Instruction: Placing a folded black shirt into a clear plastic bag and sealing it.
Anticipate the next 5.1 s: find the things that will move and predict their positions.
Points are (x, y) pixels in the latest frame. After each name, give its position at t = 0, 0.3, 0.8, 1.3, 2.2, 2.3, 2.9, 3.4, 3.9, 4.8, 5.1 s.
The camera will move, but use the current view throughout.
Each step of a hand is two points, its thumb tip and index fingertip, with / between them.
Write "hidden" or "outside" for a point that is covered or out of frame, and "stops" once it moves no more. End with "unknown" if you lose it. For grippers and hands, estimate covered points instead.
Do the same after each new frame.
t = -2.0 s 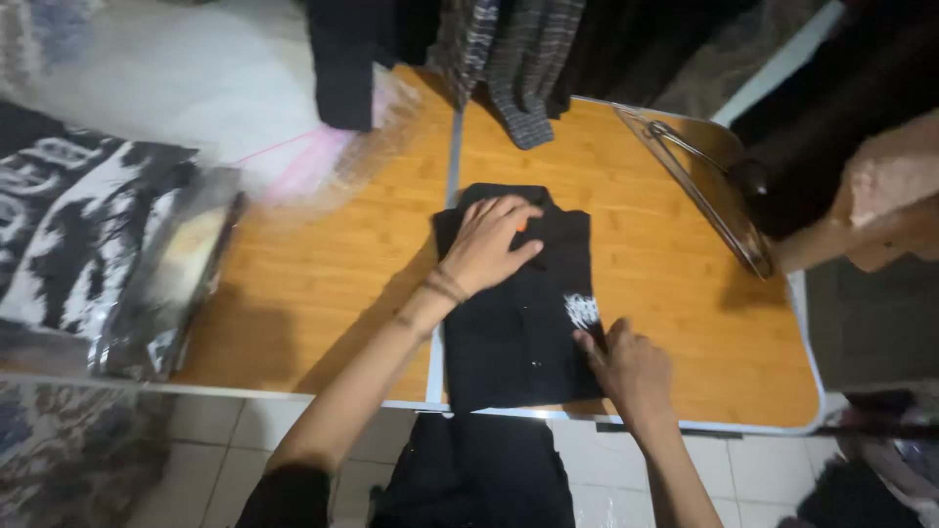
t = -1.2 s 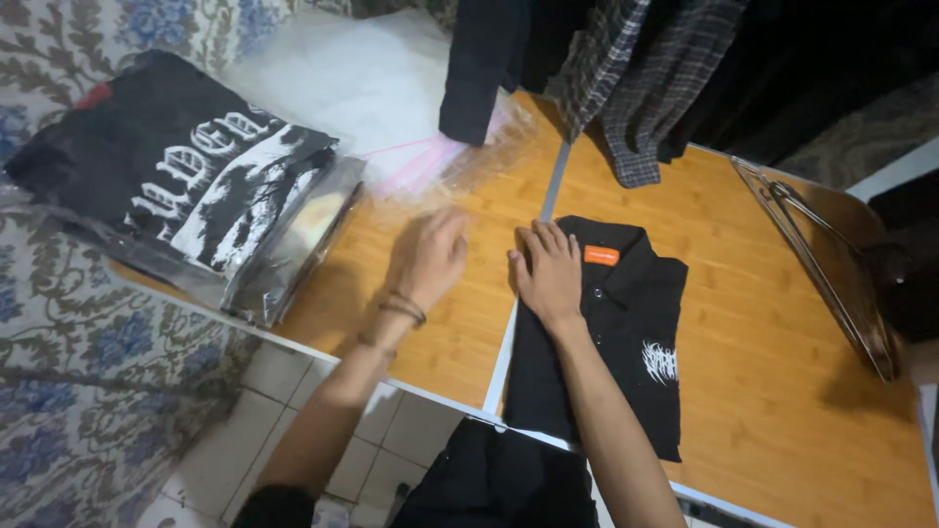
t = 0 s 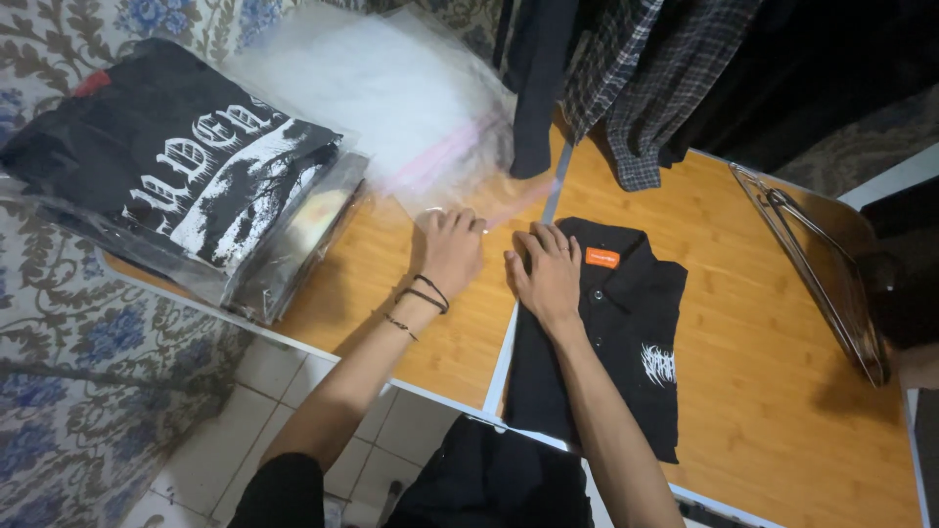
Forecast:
clear plastic zip bag: (448, 154) (466, 169) (444, 156) (443, 163) (446, 181) (447, 181) (453, 182) (457, 186) (457, 191) (485, 197) (485, 196)
left hand: (472, 243)/(478, 223) (496, 249)/(499, 240) (487, 228)/(489, 213) (486, 229)/(488, 221) (476, 228)/(476, 232) (478, 228)/(476, 231) (477, 219)/(478, 228) (485, 234)/(484, 228) (452, 213)/(445, 217) (475, 229)/(474, 217) (510, 241)/(499, 221)
right hand: (511, 255)/(520, 235) (508, 243)/(519, 232) (500, 212)/(501, 204) (498, 215)/(494, 215) (492, 225)/(482, 235) (491, 226)/(481, 236) (488, 223)/(477, 231) (487, 229)/(480, 245) (502, 225)/(487, 243) (557, 237)/(552, 229) (544, 235)/(551, 240)

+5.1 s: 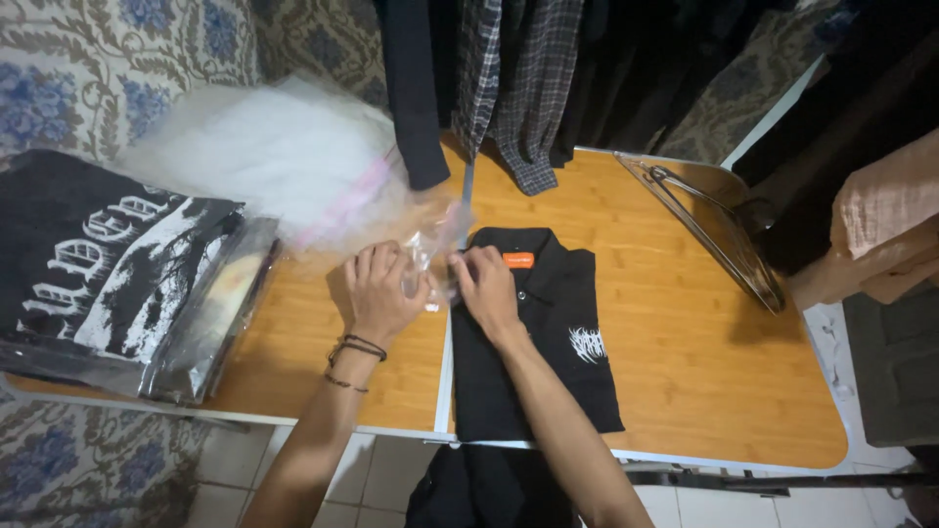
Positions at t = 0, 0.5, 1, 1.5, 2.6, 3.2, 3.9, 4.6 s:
folded black shirt with white logo: (533, 331) (533, 331) (533, 331) (533, 331) (533, 331) (524, 341) (595, 383) (648, 357)
clear plastic zip bag: (384, 238) (386, 234) (385, 241) (390, 237) (405, 231) (407, 235) (445, 249) (508, 262)
left hand: (423, 273)/(408, 257) (420, 265)/(417, 266) (402, 262)/(399, 262) (395, 279)/(405, 241) (396, 260)/(399, 245) (402, 268)/(403, 244) (448, 297)/(480, 258) (510, 312)/(511, 293)
right hand: (454, 259)/(464, 262) (458, 256)/(458, 252) (463, 256)/(473, 240) (455, 283)/(468, 226) (566, 301)/(610, 284) (556, 317)/(558, 300) (647, 374)/(649, 330) (719, 370)/(717, 315)

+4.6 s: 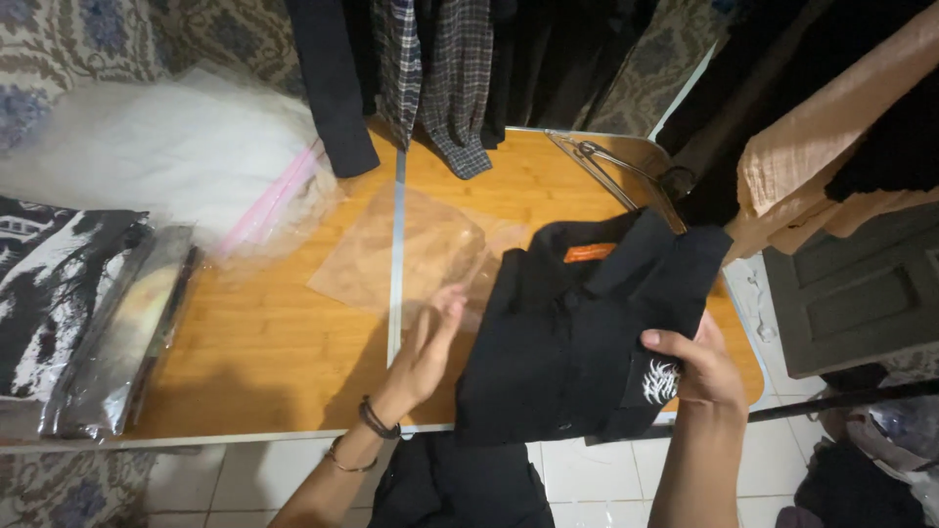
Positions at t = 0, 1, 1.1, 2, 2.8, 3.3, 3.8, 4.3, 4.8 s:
folded black shirt with white logo: (587, 334) (532, 463) (530, 461) (530, 370) (543, 289) (559, 299) (615, 359) (564, 388) (565, 400)
clear plastic zip bag: (417, 257) (417, 257) (417, 257) (417, 257) (417, 257) (417, 257) (417, 257) (458, 235) (493, 249)
left hand: (450, 304)/(453, 285) (500, 434)/(507, 420) (491, 414)/(493, 378) (450, 381)/(438, 321) (478, 357)/(486, 339) (500, 383)/(502, 379) (489, 312)/(464, 277) (480, 259)/(484, 242) (530, 333)/(546, 309)
right hand: (651, 339)/(649, 287) (555, 452)/(564, 458) (550, 407)/(545, 423) (592, 328)/(563, 304) (606, 236)/(589, 211) (621, 243)/(608, 232) (644, 313)/(612, 301) (574, 362)/(567, 333) (533, 367)/(532, 334)

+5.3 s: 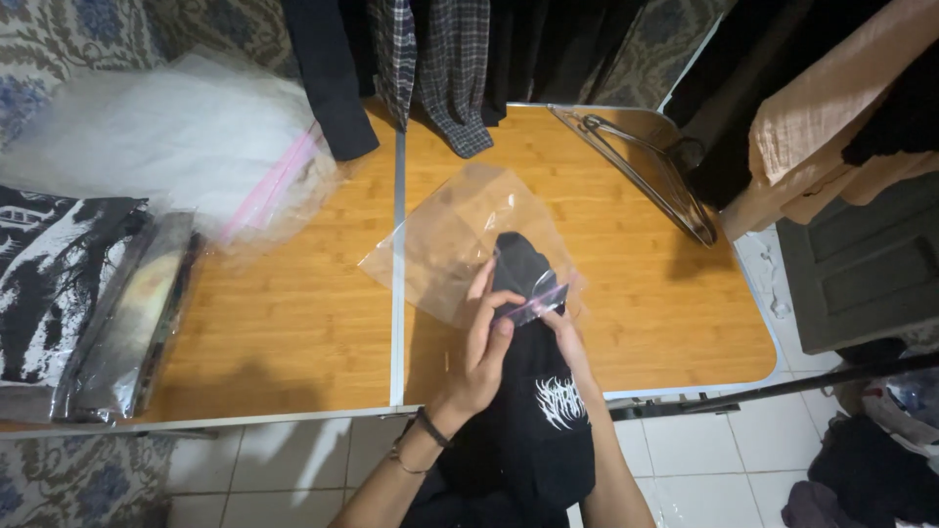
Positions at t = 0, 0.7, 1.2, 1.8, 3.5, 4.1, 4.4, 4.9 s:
folded black shirt with white logo: (536, 374) (523, 364) (521, 356) (565, 298) (552, 253) (518, 272) (466, 324) (480, 328)
clear plastic zip bag: (472, 249) (517, 276) (521, 274) (572, 287) (559, 241) (509, 270) (461, 284) (471, 303)
left hand: (510, 325)/(524, 303) (504, 316)/(458, 283) (542, 376)/(477, 305) (558, 416)/(495, 340) (496, 351)/(473, 347) (398, 332)/(429, 285) (399, 319)/(446, 290) (418, 320)/(452, 299)
right hand: (543, 309)/(531, 302) (548, 320)/(524, 304) (522, 302)/(524, 275) (600, 248)/(570, 243) (579, 208)/(611, 176) (532, 225)/(572, 162) (424, 297)/(420, 207) (469, 269)/(450, 209)

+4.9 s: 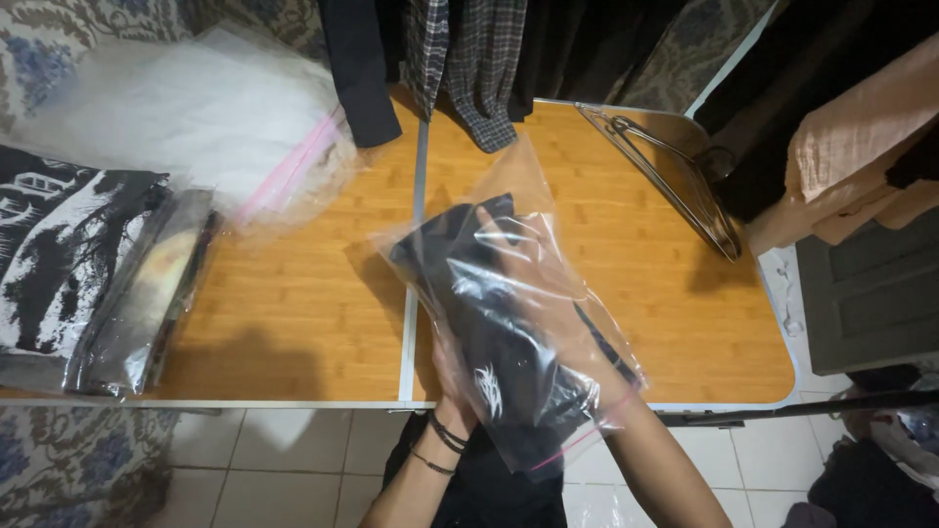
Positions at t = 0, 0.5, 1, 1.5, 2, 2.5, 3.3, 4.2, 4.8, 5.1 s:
folded black shirt with white logo: (506, 330) (510, 347) (523, 342) (527, 348) (528, 347) (515, 335) (521, 350) (508, 347) (508, 340) (506, 336)
clear plastic zip bag: (503, 305) (506, 328) (509, 327) (516, 333) (515, 335) (505, 324) (505, 338) (493, 334) (489, 325) (490, 323)
left hand: (441, 317)/(476, 298) (453, 315)/(485, 293) (429, 315)/(457, 288) (435, 323)/(454, 302) (420, 308)/(447, 288) (426, 315)/(460, 298) (368, 264)/(441, 277) (372, 248)/(425, 264) (408, 280)/(416, 256) (410, 284)/(415, 257)
right hand: (501, 270)/(486, 207) (511, 334)/(505, 293) (471, 348)/(468, 291) (452, 346)/(433, 297) (452, 330)/(436, 292) (443, 325)/(421, 282) (448, 356)/(433, 299) (438, 352)/(415, 303) (438, 358)/(418, 306) (465, 357)/(456, 307)

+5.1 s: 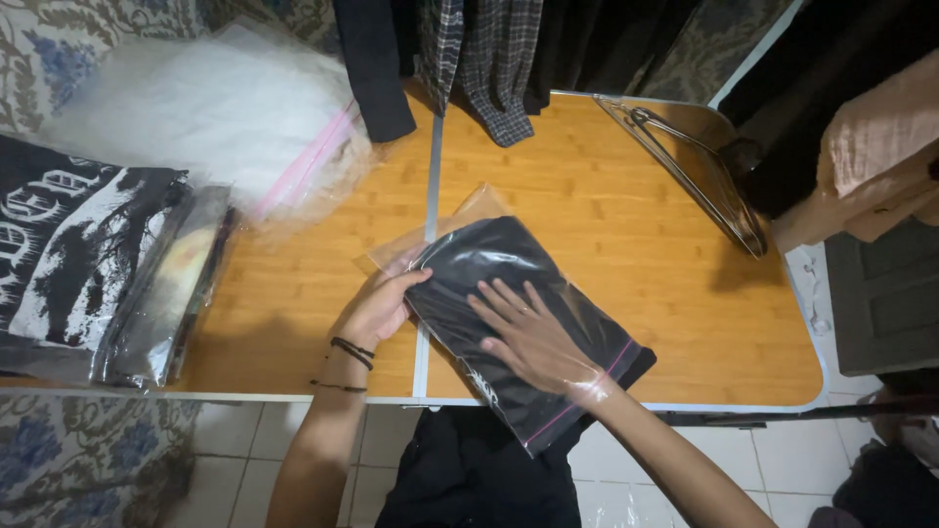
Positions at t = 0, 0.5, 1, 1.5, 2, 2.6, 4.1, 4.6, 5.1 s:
folded black shirt with white logo: (522, 326) (513, 311) (508, 319) (485, 303) (501, 242) (513, 153) (494, 272) (490, 282) (490, 282)
clear plastic zip bag: (506, 312) (496, 299) (492, 301) (480, 286) (498, 247) (513, 158) (494, 280) (490, 286) (490, 286)
left hand: (427, 273)/(431, 246) (433, 253)/(428, 230) (512, 421)/(496, 364) (453, 403)/(451, 370) (409, 245)/(417, 234) (395, 63)/(415, 68) (490, 236)/(471, 200) (488, 224)/(464, 189) (486, 226)/(461, 192)
right hand: (481, 346)/(473, 296) (581, 367)/(585, 320) (622, 386)/(621, 324) (573, 371)/(584, 335) (607, 193)/(615, 195) (679, 31)/(677, 35) (523, 240)/(532, 217) (497, 217)/(520, 187) (495, 221)/(517, 191)

